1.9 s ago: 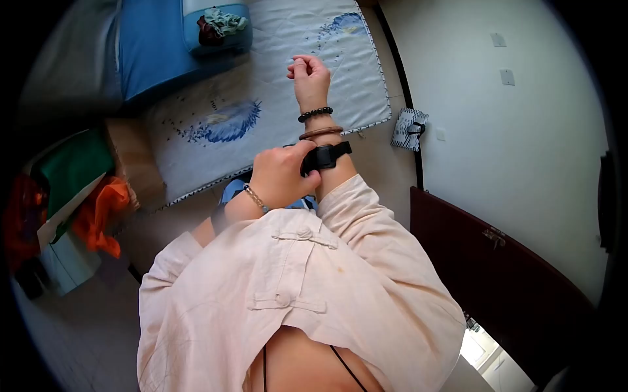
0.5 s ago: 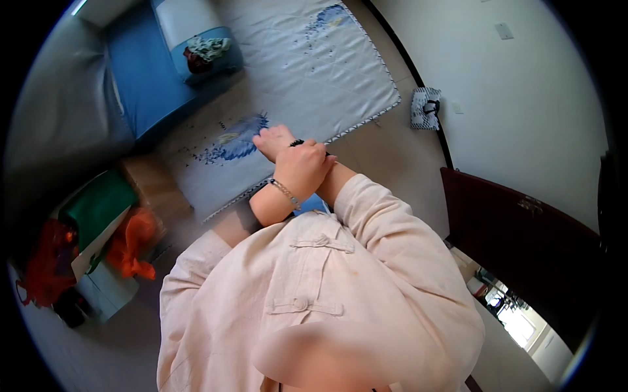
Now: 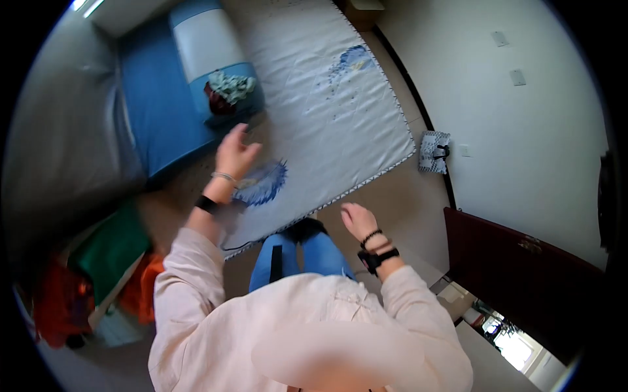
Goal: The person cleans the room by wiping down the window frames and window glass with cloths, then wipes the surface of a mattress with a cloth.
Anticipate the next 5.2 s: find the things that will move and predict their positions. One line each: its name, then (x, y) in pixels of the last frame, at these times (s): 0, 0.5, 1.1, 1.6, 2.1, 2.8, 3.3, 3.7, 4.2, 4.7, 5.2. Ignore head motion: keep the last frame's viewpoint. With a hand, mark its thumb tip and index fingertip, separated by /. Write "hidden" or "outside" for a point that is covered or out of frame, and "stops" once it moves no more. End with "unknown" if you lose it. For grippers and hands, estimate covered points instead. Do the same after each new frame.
green cloth: (232, 86) (241, 85) (367, 184) (494, 175) (532, 173) (526, 147) (491, 24) outside outside outside outside
dark brown cloth: (217, 102) (216, 79) (352, 201) (468, 187) (520, 185) (512, 129) (450, 19) (410, 7) (383, 1) (389, 4) (419, 1)
left hand: (258, 147)/(246, 126) (233, 100)/(231, 87) (359, 179)/(349, 186) (480, 175)/(475, 169) (527, 178)/(523, 171) (516, 121)/(515, 120) (454, 18)/(452, 19) outside outside/(381, 2) (401, 5)/(396, 9) outside/(427, 6)
right hand: (345, 212)/(344, 206) (347, 237)/(347, 234) (450, 164)/(451, 162) (503, 171)/(507, 168) (537, 170)/(540, 166) (528, 141)/(526, 142) (497, 20)/(491, 17) outside outside unknown

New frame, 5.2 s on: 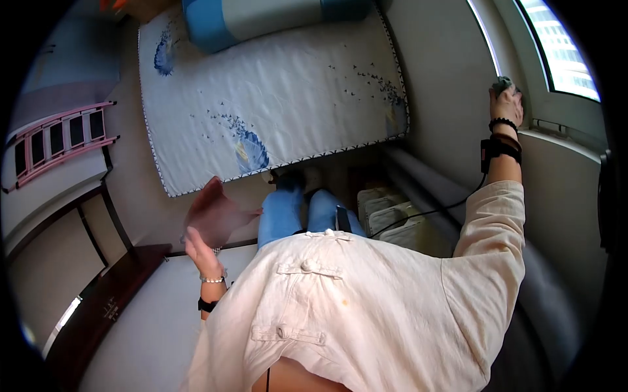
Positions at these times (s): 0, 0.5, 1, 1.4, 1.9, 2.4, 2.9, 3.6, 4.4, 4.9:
green cloth: (503, 85) (501, 85) (502, 86) (504, 85) (506, 86) (504, 91) (505, 92) (507, 97) outside outside
dark brown cloth: (216, 215) (181, 230) (130, 239) (87, 255) (169, 4) outside hidden hidden hidden hidden
left hand: (189, 227)/(198, 218) (146, 253)/(152, 240) (90, 276)/(94, 258) (51, 291)/(57, 275) (134, 0)/(140, 1) unknown
right hand: (492, 88)/(511, 86) (492, 88)/(511, 85) (494, 87)/(513, 84) (494, 79)/(511, 88) (498, 86)/(514, 82) (495, 93)/(514, 86) (494, 94)/(514, 89) (501, 104)/(511, 94) outside unknown

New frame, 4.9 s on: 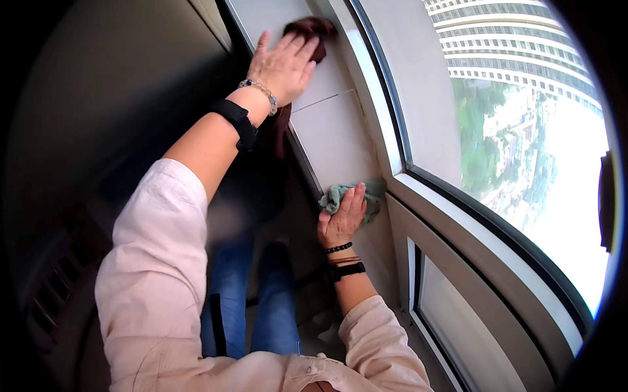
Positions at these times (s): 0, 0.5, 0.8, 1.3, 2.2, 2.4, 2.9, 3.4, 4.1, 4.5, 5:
green cloth: (345, 200) (353, 194) (356, 186) (386, 260) (363, 234) (365, 206) (362, 205) (357, 209) (377, 251) (399, 315) (417, 384)
dark brown cloth: (308, 37) (337, 102) (339, 111) (355, 143) (324, 115) (336, 133) (279, 28) (307, 96) (361, 214) (387, 301) outside
left hand: (313, 61)/(317, 34) (332, 131)/(345, 107) (337, 138)/(350, 114) (351, 166)/(365, 145) (335, 139)/(337, 110) (337, 153)/(348, 124) outside (325, 115)/(319, 82) (236, 258)/(238, 246) (212, 376)/(212, 367) unknown
right hand: (326, 208)/(352, 187) (349, 201)/(363, 190) (344, 199)/(360, 182) (373, 257)/(389, 257) (352, 243)/(368, 230) (345, 216)/(365, 200) (348, 216)/(365, 200) (348, 218)/(365, 202) (342, 249)/(353, 239) (374, 310)/(378, 306) outside

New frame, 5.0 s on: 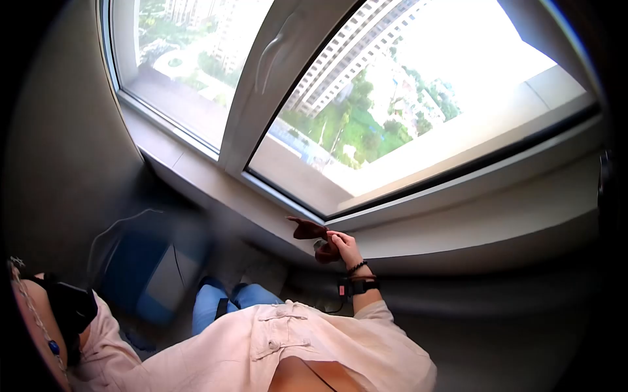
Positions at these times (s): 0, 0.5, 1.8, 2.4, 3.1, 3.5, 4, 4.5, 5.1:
green cloth: (293, 206) (350, 220) (305, 0) (372, 67) (457, 147) (418, 159) (365, 175) (315, 178) (255, 183)
dark brown cloth: (319, 240) (349, 214) outside (336, 63) (436, 135) (392, 171) (386, 158) (385, 180) (368, 136)
right hand: (332, 236)/(327, 233) (368, 218)/(362, 211) (289, 18)/(285, 5) (353, 76)/(354, 67) (433, 132)/(444, 128) (395, 165)/(398, 148) (410, 171)/(399, 151) (424, 175)/(417, 166) (358, 139)/(364, 126)

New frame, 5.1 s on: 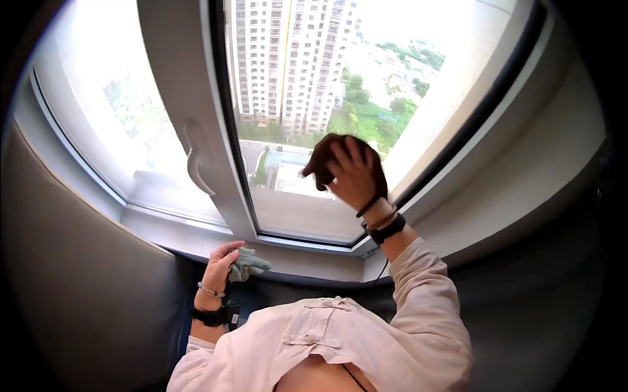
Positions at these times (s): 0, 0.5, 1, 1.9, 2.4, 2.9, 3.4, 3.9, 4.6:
green cloth: (248, 264) (237, 239) (180, 162) (190, 158) (192, 157) (198, 156) (229, 243) (214, 280) (235, 260)
dark brown cloth: (339, 163) (299, 202) (318, 179) (492, 91) (531, 127) (429, 199) (328, 192) (277, 222) (346, 226)
left hand: (240, 250)/(245, 241) (214, 250)/(219, 243) (209, 161)/(179, 148) (205, 151)/(189, 135) (203, 149)/(188, 132) (210, 145)/(196, 129) (227, 238)/(219, 224) (218, 287)/(213, 277) (231, 274)/(228, 264)
right hand: (330, 172)/(328, 155) (290, 204)/(277, 195) (319, 178)/(321, 164) (449, 90)/(466, 89) (497, 123)/(499, 112) (411, 185)/(422, 175) (321, 199)/(308, 185) (282, 220)/(272, 212) (343, 233)/(342, 219)

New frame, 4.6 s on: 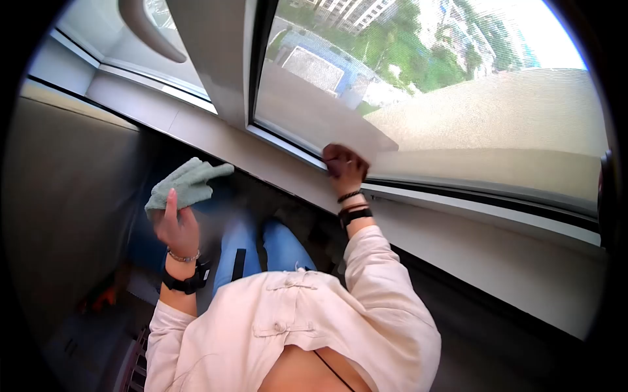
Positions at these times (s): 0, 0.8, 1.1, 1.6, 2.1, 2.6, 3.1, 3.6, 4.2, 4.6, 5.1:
green cloth: (186, 183) (146, 223) (94, 173) hidden hidden hidden (119, 72) hidden hidden hidden (172, 94)
dark brown cloth: (343, 160) (343, 155) (413, 127) (457, 109) (424, 34) outside outside outside outside outside outside
left hand: (178, 200)/(174, 190) (164, 221)/(156, 218) (87, 159)/(82, 151) unknown
right hand: (335, 166)/(342, 150) (331, 151)/(341, 140) (390, 110)/(407, 88) (418, 89)/(450, 75) (350, 21)/(376, 1) outside (237, 23)/(243, 10) (213, 25)/(225, 18) outside (242, 42)/(250, 26) (253, 66)/(256, 47)

